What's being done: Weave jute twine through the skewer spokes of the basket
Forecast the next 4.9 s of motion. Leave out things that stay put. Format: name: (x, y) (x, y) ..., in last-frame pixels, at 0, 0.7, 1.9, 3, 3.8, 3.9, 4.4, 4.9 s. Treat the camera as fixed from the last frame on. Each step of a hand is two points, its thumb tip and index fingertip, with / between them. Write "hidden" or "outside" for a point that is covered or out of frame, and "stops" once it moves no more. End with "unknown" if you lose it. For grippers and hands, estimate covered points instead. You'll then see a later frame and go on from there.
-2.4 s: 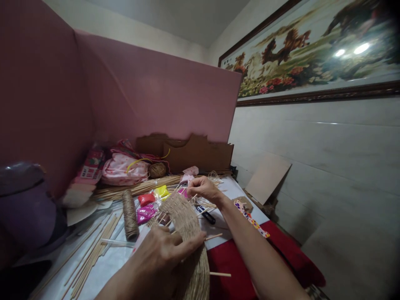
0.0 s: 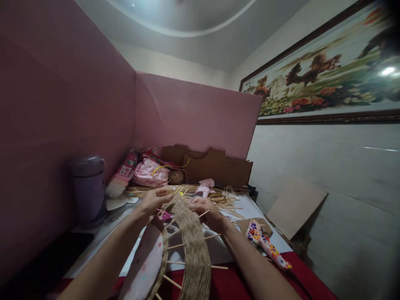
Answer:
fan-shaped jute and skewer basket: (178, 253) (171, 264) (175, 273) (174, 284) (174, 281) (174, 282) (175, 279) (177, 277)
loose jute twine strand: (190, 204) (186, 212) (189, 205) stops
right hand: (189, 206)/(196, 212) (189, 218)/(188, 218) (188, 204)/(190, 208) (186, 207)/(188, 207) (187, 208)/(189, 212) stops

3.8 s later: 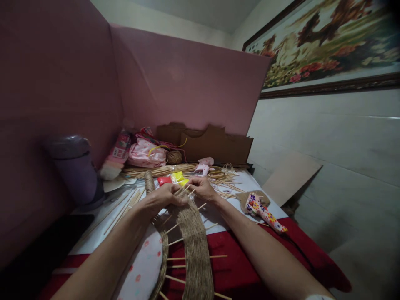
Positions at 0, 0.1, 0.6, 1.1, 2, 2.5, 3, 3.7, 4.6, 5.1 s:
fan-shaped jute and skewer basket: (177, 250) (177, 250) (178, 248) (180, 246) (185, 251) (186, 257) (184, 250) (183, 247) stops
left hand: (190, 203)/(186, 201) (191, 203)/(187, 202) (191, 200)/(181, 190) (191, 198)/(183, 186) (201, 204)/(188, 203) (197, 208)/(191, 202) (194, 199)/(186, 193) (195, 199)/(185, 191) (190, 189)/(185, 195) (192, 194)/(187, 190)
right hand: (186, 186)/(188, 190) (184, 187)/(187, 191) (185, 187)/(189, 191) (184, 188)/(188, 192) (188, 184)/(191, 185) (185, 188)/(190, 190) (192, 186)/(196, 189) (191, 194)/(194, 194) (193, 197)/(193, 196) (193, 190)/(197, 192)

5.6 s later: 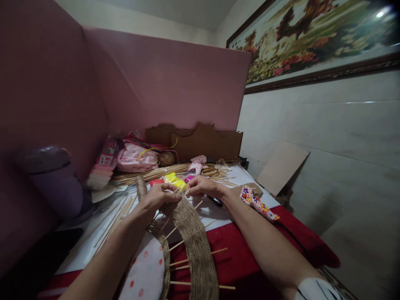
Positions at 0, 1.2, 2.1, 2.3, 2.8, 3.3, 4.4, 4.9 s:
right hand: (187, 196)/(190, 196) (185, 180)/(183, 179) (181, 190)/(184, 192) (184, 187)/(187, 188) (184, 188)/(187, 188) (186, 199)/(186, 198) stops

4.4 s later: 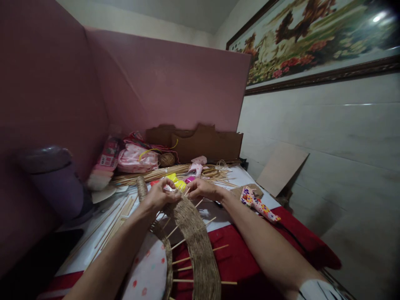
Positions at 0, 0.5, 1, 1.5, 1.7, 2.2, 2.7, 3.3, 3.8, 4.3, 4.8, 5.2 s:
fan-shaped jute and skewer basket: (180, 248) (180, 248) (178, 248) (177, 248) (178, 248) (175, 240) (172, 237) (171, 237) (171, 236) (171, 239) stops
loose jute twine strand: (186, 189) (186, 189) (185, 193) (185, 194) (185, 195) (184, 186) (182, 186) (182, 186) (183, 183) (184, 185) (185, 179) (185, 178)
left hand: (184, 196)/(174, 189) (183, 198)/(180, 191) (181, 200)/(179, 196) (180, 199)/(179, 196) (180, 198)/(178, 195) (175, 192)/(177, 187) (175, 194)/(181, 185) (175, 194)/(178, 187) (175, 194)/(178, 187) (174, 195)/(177, 184) stops
right hand: (187, 199)/(187, 198) (186, 198)/(187, 197) (187, 196)/(188, 196) (186, 196)/(188, 197) (185, 198)/(187, 197) (185, 186)/(186, 189) (184, 186)/(186, 189) (184, 186)/(185, 188) (185, 183)/(187, 185) (185, 187)/(187, 189) (187, 179)/(190, 183) (186, 177)/(189, 180)

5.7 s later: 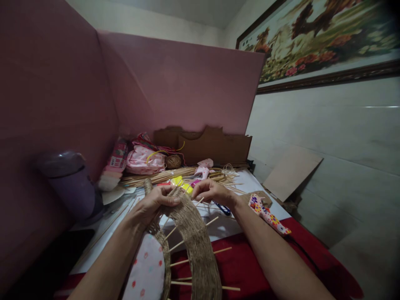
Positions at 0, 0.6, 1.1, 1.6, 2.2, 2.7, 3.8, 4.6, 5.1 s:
fan-shaped jute and skewer basket: (179, 248) (177, 246) (175, 244) (175, 242) (171, 241) (170, 240) (174, 237) stops
left hand: (182, 202)/(186, 194) (179, 198)/(179, 191) (173, 196)/(173, 187) (173, 195)/(171, 187) (161, 190)/(161, 183) (159, 189)/(161, 182) (153, 187)/(151, 180) stops

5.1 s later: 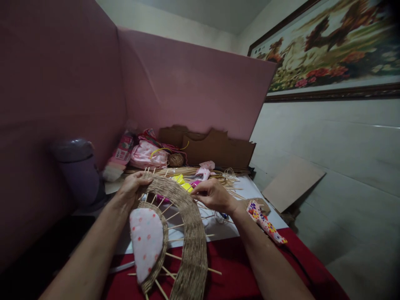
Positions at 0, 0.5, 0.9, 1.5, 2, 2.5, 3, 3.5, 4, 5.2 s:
fan-shaped jute and skewer basket: (172, 232) (172, 233) (173, 234) (177, 227) (173, 213) (175, 213) (172, 212) (172, 213) (169, 212) (163, 210)
loose jute twine strand: (191, 194) (191, 197) (195, 199) (196, 190) (193, 184) (193, 185) (192, 184) (196, 185) (198, 187) (190, 193)
right hand: (193, 197)/(190, 198) (196, 199)/(190, 202) (200, 201)/(196, 207) (198, 189)/(195, 194) (197, 185)/(192, 184) (196, 184)/(194, 185) (193, 184)/(193, 187) (196, 182)/(194, 187) (199, 183)/(195, 188) (192, 193)/(190, 197)

